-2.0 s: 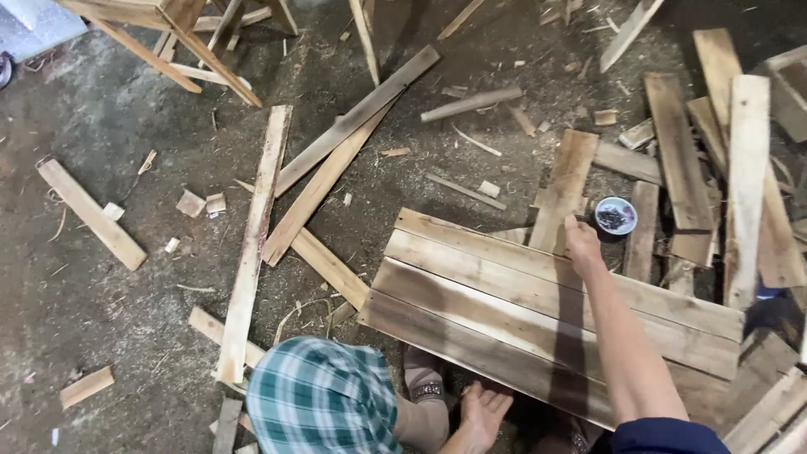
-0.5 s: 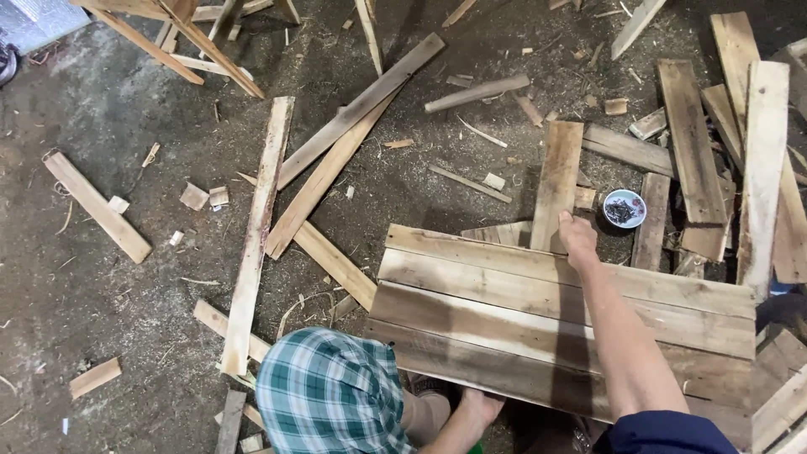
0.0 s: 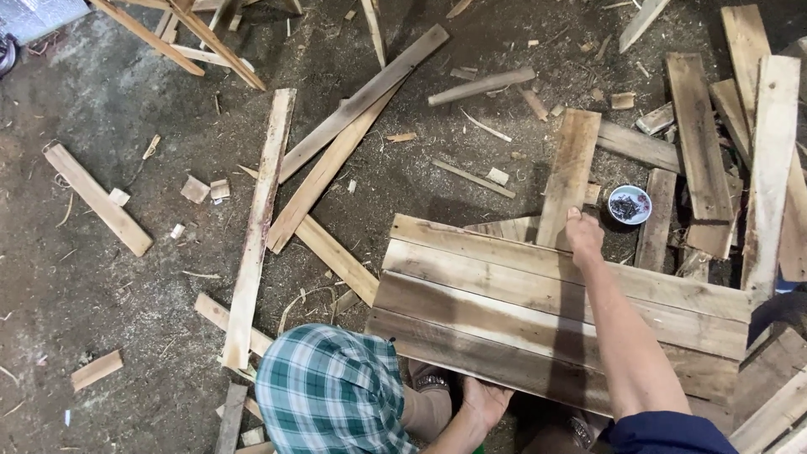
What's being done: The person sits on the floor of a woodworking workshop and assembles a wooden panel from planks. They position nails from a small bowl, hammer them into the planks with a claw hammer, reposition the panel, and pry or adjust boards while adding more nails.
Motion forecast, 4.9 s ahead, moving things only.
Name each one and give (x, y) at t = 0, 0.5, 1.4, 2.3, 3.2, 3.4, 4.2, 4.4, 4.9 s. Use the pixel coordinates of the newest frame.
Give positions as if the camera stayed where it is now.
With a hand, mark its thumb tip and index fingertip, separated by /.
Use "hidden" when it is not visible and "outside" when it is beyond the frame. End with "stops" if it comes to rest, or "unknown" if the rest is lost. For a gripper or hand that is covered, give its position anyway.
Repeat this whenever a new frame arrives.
wooden panel of four planks: (559, 325) (568, 327) (575, 337) (553, 315) (538, 316) (537, 314) (541, 320) stops
right hand: (576, 210)/(577, 219) (582, 209)/(586, 219) (582, 220)/(588, 223) (801, 320)/outside (726, 358)/(730, 352) (728, 359)/(738, 358) (738, 335)/(759, 326) (739, 334)/(760, 328) (743, 332)/(747, 331)

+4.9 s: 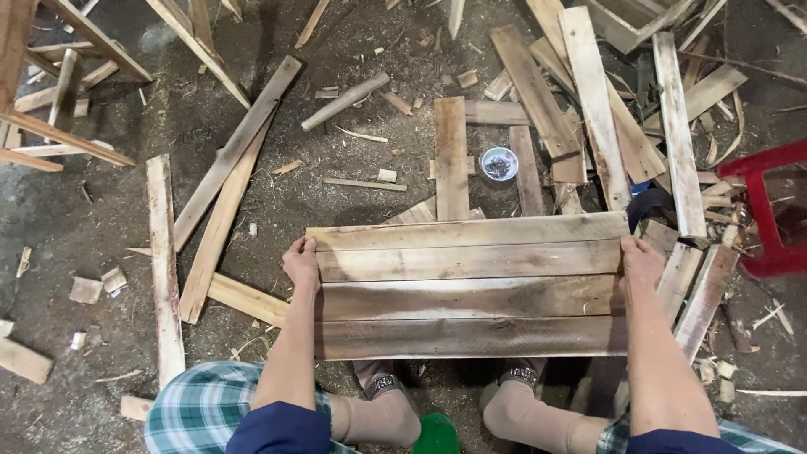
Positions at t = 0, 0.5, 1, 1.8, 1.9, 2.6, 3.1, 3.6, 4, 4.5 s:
small bowl of nails: (499, 164) (499, 164) (499, 164) (499, 164) (504, 160) (514, 151) (598, 270) (587, 335) (595, 335) (580, 328)
left hand: (310, 243)/(305, 239) (479, 256)/(477, 229) (478, 257)/(476, 231) (477, 250)/(473, 222) (480, 253)/(476, 225) (478, 247)/(481, 224) (486, 245)/(486, 219) (479, 253)/(478, 227) (478, 252)/(477, 226) (498, 232)/(496, 211)
right hand: (626, 238)/(629, 237) (627, 237)/(633, 238) (636, 233)/(640, 234) (530, 180)/(533, 190) (526, 180)/(527, 192) (535, 170)/(534, 174) (621, 268)/(626, 294) (612, 317)/(619, 342) (614, 311)/(621, 338) (600, 299)/(607, 329)

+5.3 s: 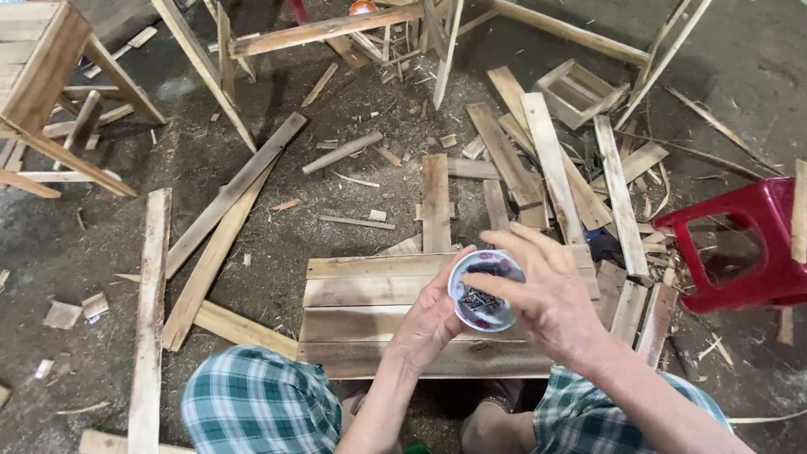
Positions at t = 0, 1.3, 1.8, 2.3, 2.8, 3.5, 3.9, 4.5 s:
small bowl of nails: (487, 291) (522, 297) (518, 291) (523, 290) (520, 293) (366, 219) (287, 245) (287, 287)
small metal nail: hidden hidden hidden (526, 267) (573, 226) (579, 237) (571, 235) (576, 229)
left hand: (451, 293)/(467, 243) (491, 302)/(509, 263) (504, 307)/(508, 260) (496, 299)/(511, 258) (496, 298)/(509, 262) (360, 224)/(356, 211) (280, 256)/(274, 249) (280, 304)/(270, 305)
right hand: (531, 319)/(464, 279) (521, 289)/(522, 290) (507, 288)/(517, 298) (530, 273)/(521, 268) (582, 233)/(576, 236) (600, 239)/(585, 236) (583, 241)/(570, 236) (585, 232)/(575, 223)

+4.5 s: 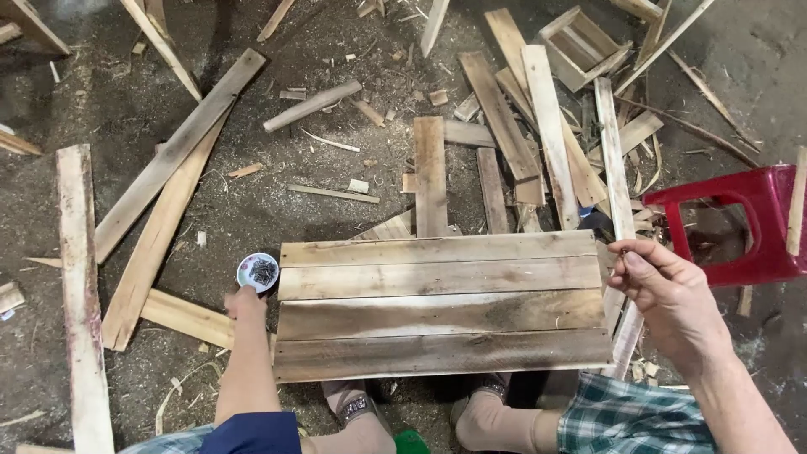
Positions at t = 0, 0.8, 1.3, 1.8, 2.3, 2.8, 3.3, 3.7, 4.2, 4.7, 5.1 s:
small metal nail: (618, 252) hidden hidden hidden hidden hidden (441, 246) (443, 245) (436, 246) hidden hidden
left hand: (249, 289)/(237, 289) (272, 254)/(274, 263) (295, 254)/(278, 244) (430, 246)/(436, 240) (448, 260)/(441, 236) (440, 263)/(438, 241) (439, 261)/(436, 252) (440, 260)/(439, 251) (437, 258)/(436, 254) (440, 255)/(435, 255) (440, 252)/(433, 252)
right hand: (631, 259)/(617, 244) (590, 263)/(590, 261) (572, 266)/(574, 267) (572, 270)/(573, 269) (573, 272)/(571, 272) (490, 250)/(492, 241) (442, 253)/(444, 247) (444, 253)/(444, 250) (444, 251)/(441, 248) (602, 230)/(601, 214) (735, 339)/(732, 328)

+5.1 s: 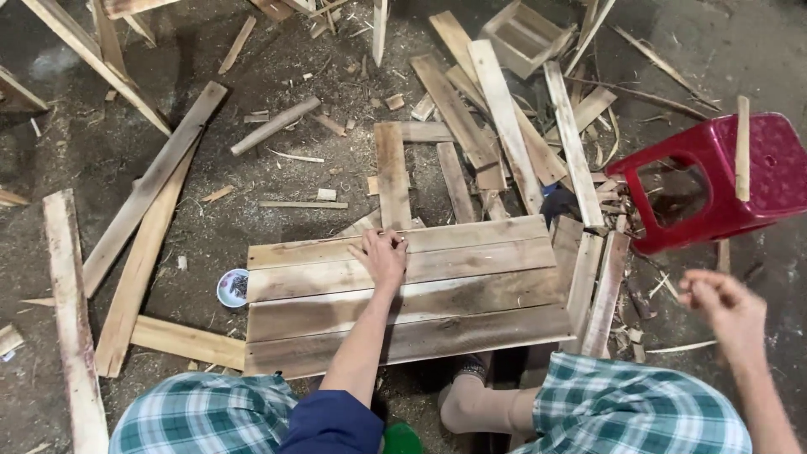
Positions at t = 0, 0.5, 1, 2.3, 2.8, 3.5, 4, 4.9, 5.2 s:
small bowl of nails: (233, 289) (233, 289) (233, 289) hidden (234, 284) (212, 235) (451, 293) (505, 364) (502, 363)
left hand: (406, 243)/(399, 245) (409, 249)/(403, 251) (407, 247)/(403, 245) (236, 266)/(232, 267) (231, 293)/(214, 295) (211, 253)/(194, 248) (430, 316)/(438, 266) (470, 391)/(484, 314) (471, 396)/(482, 314)
right hand: (694, 286)/(690, 275) (485, 293)/(477, 273) (552, 271)/(539, 249) (576, 349)/(556, 318) (587, 341)/(572, 312) (587, 334)/(569, 307) (576, 367)/(564, 332) (534, 398)/(494, 357) (554, 393)/(521, 354)

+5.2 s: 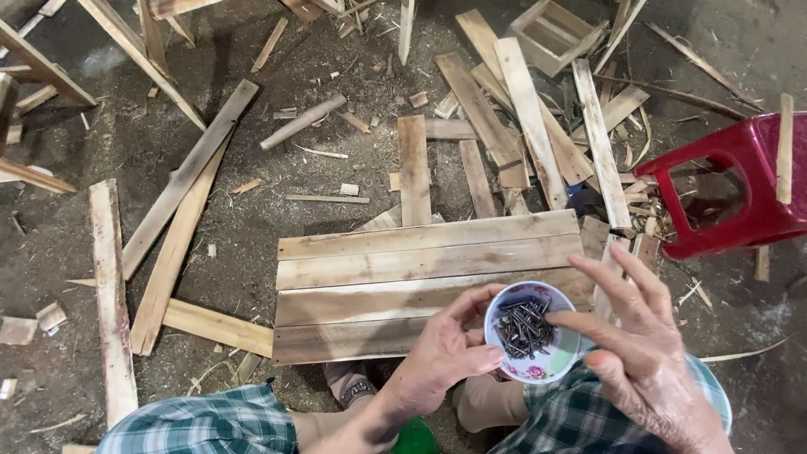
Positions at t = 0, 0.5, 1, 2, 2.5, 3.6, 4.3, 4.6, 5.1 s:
small bowl of nails: (531, 332) (531, 332) (528, 332) (525, 326) (531, 328) (449, 263) (239, 252) (253, 275) (233, 267)
small metal nail: hidden hidden hidden hidden hidden (596, 281) (564, 249) (565, 245) (553, 251)
left hand: (502, 360)/(510, 289) (501, 361)/(508, 288) (500, 359)/(508, 289) (508, 353)/(508, 291) (516, 359)/(515, 295) (447, 284)/(447, 244) (246, 268)/(231, 258) (252, 288)/(239, 283) (327, 197)/(325, 174)
right hand: (584, 355)/(549, 326) (587, 356)/(544, 327) (572, 362)/(539, 335) (554, 325)/(549, 320) (555, 301)/(564, 307) (615, 287)/(597, 278) (578, 251)/(566, 250) (579, 246)/(579, 237) (567, 253)/(576, 244)

